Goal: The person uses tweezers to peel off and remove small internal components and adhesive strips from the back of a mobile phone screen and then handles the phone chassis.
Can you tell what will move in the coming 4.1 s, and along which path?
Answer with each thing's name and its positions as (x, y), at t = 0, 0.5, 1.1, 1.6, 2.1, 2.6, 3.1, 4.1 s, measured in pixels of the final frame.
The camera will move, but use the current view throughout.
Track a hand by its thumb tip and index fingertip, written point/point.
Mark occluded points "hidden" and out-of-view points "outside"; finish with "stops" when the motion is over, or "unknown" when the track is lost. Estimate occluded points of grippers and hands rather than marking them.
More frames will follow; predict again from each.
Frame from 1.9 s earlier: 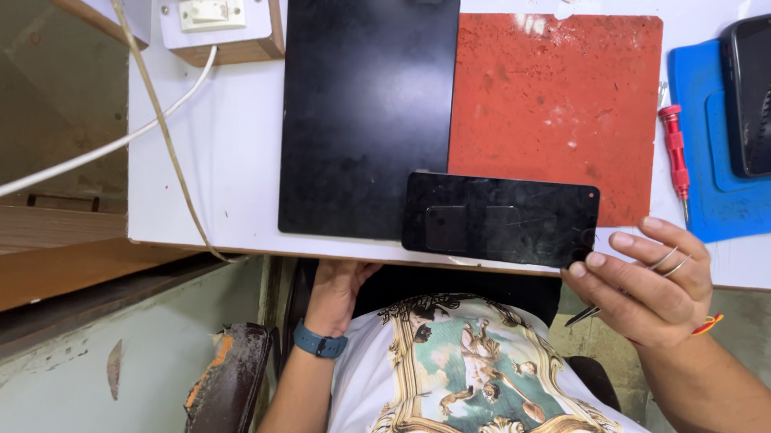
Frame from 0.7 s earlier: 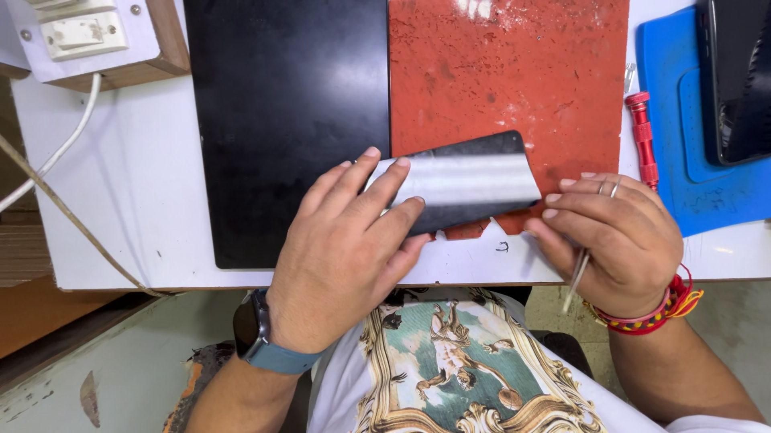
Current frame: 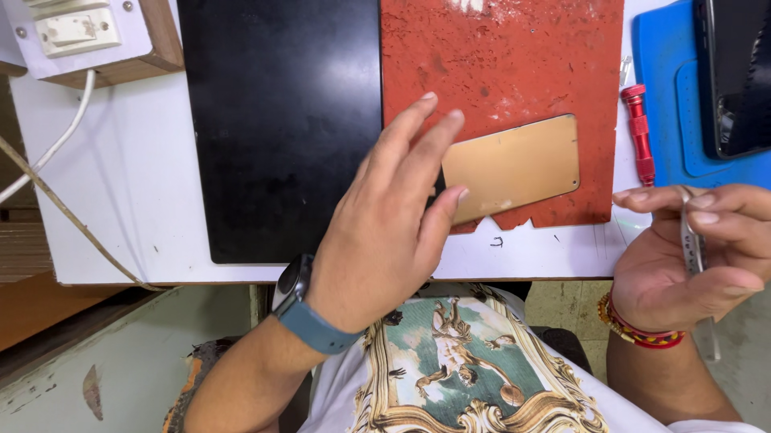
curved metal tweezers: (695, 259) (639, 266) (525, 277) (516, 274) (497, 271) stops
left hand: (457, 192)/(452, 117) (440, 239)/(437, 196) (423, 239)/(438, 215) stops
right hand: (745, 289)/(693, 220) (647, 247)/(616, 233) (486, 254)/(509, 257) (482, 257)/(500, 252) (470, 259)/(484, 259) (467, 259)/(486, 260) (469, 259)/(482, 255) (471, 254)/(486, 251)

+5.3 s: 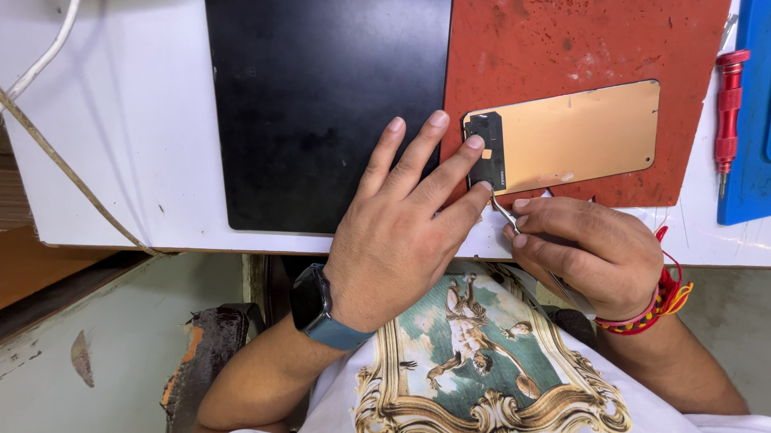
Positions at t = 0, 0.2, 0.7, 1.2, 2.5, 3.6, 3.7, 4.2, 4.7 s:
curved metal tweezers: (541, 259) (542, 258) (569, 253) (543, 259) (541, 256) (543, 233) (538, 235) (524, 240) (528, 232)
left hand: (470, 218)/(483, 188) (472, 219)/(485, 188) (478, 220)/(479, 184) (477, 218)/(473, 188) (471, 218)/(476, 189) (469, 215)/(479, 191) (467, 215)/(477, 191) (467, 214)/(474, 191) (464, 215)/(473, 201)
right hand: (506, 240)/(523, 239) (504, 239)/(521, 236) (531, 219)/(551, 223) (508, 250)/(528, 244) (505, 244)/(524, 243) (506, 202)/(506, 180) (499, 201)/(498, 181) (502, 207)/(500, 183) (497, 201)/(502, 175)

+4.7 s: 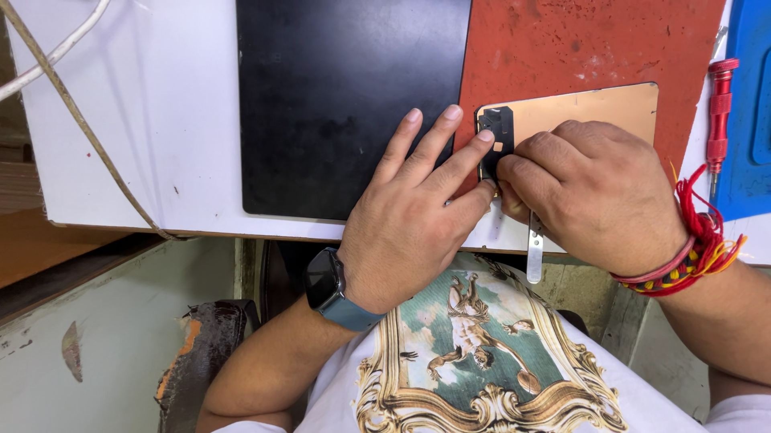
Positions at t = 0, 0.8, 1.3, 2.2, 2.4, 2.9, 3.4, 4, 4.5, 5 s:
curved metal tweezers: (536, 226) (534, 218) (573, 200) (725, 224) (633, 212) (534, 197) stops
left hand: (474, 209)/(483, 196) (477, 206)/(480, 197) (474, 207)/(483, 192) (483, 206)/(493, 168) stops
right hand: (506, 196)/(511, 171) (512, 186)/(512, 166) (538, 147)/(546, 134) (670, 156)/(654, 147) (574, 182)/(602, 177) (506, 186)/(523, 181) (505, 183)/(523, 179) (507, 179)/(522, 176) (509, 174)/(525, 176) (511, 181)/(525, 177)

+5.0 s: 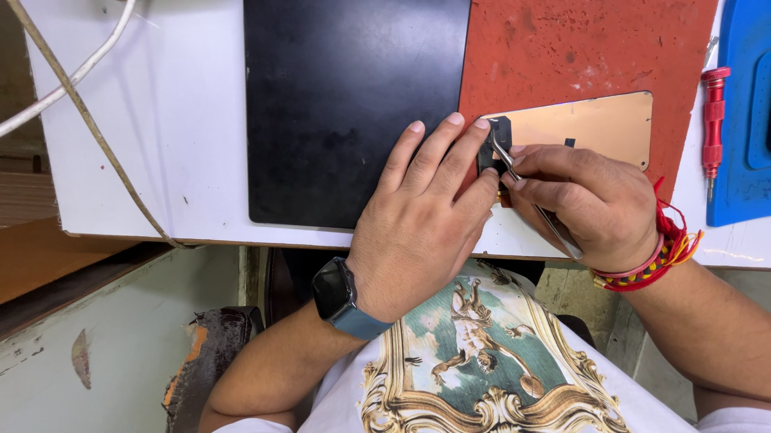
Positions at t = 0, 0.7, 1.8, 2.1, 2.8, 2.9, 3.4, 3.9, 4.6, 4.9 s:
curved metal tweezers: (534, 198) (533, 195) (538, 195) (540, 198) (540, 198) (540, 198) (540, 198) (569, 185) (538, 140) (538, 141)
left hand: (486, 210)/(489, 176) (486, 210)/(489, 176) (483, 213)/(480, 125) (485, 213)/(484, 125) (485, 211)/(485, 127) (485, 212)/(484, 126) (486, 211)/(482, 126) (487, 211)/(490, 131) (487, 213)/(493, 160) (488, 212)/(493, 160)
right hand: (511, 189)/(524, 185) (506, 182)/(525, 183) (506, 177)/(533, 182) (505, 177)/(534, 183) (506, 179)/(535, 185) (506, 181)/(538, 186) (505, 179)/(534, 185) (531, 165)/(558, 166) (487, 137)/(507, 113) (488, 125)/(513, 113)

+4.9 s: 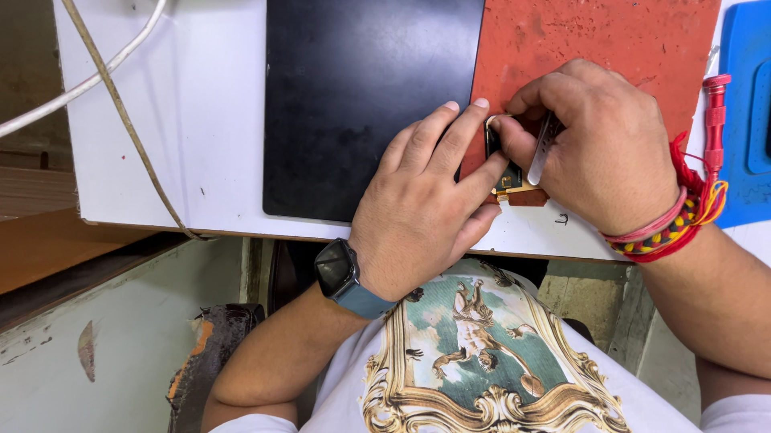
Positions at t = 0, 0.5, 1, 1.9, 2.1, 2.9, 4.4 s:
curved metal tweezers: (545, 142) (587, 173) (542, 195) (543, 192) (543, 192) (578, 187) (549, 153)
right hand: (497, 126)/(521, 115) (555, 156)/(573, 153) (513, 175)/(534, 180) (512, 178)/(535, 180) (511, 183)/(532, 183) (549, 135)/(544, 129) (511, 128)/(524, 120)

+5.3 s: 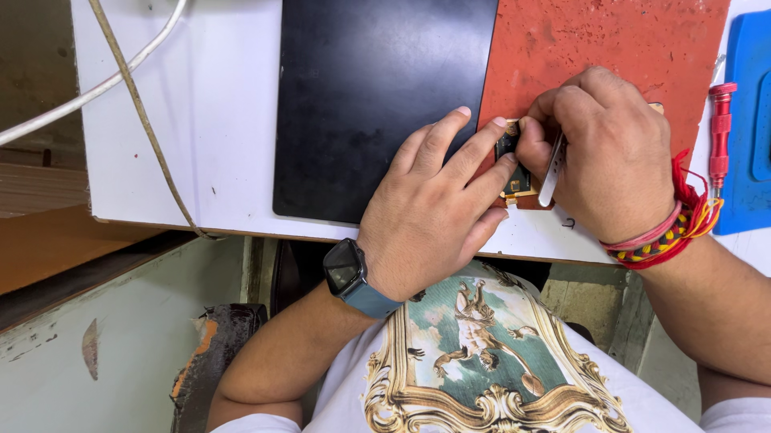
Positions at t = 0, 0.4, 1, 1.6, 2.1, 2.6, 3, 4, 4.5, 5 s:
curved metal tweezers: (555, 164) (612, 163) (618, 225) (694, 261) (596, 250) (585, 250) (582, 249) (630, 263) (589, 237) (603, 229)
irregular black adhesive patch: (520, 126) (570, 118) (577, 166) stops
left hand: (502, 214)/(507, 161) (501, 215)/(508, 160) (503, 218)/(513, 163) (505, 220)/(513, 162) (531, 235)/(542, 172) stops
right hand: (529, 126)/(539, 117) (591, 121)/(607, 122) (582, 187)/(586, 169) (661, 233)/(687, 227) (562, 228)/(592, 234) (553, 231)/(576, 239) (554, 229)/(568, 234) (615, 222)/(630, 226) (571, 182)/(578, 173) (586, 183)/(598, 179)

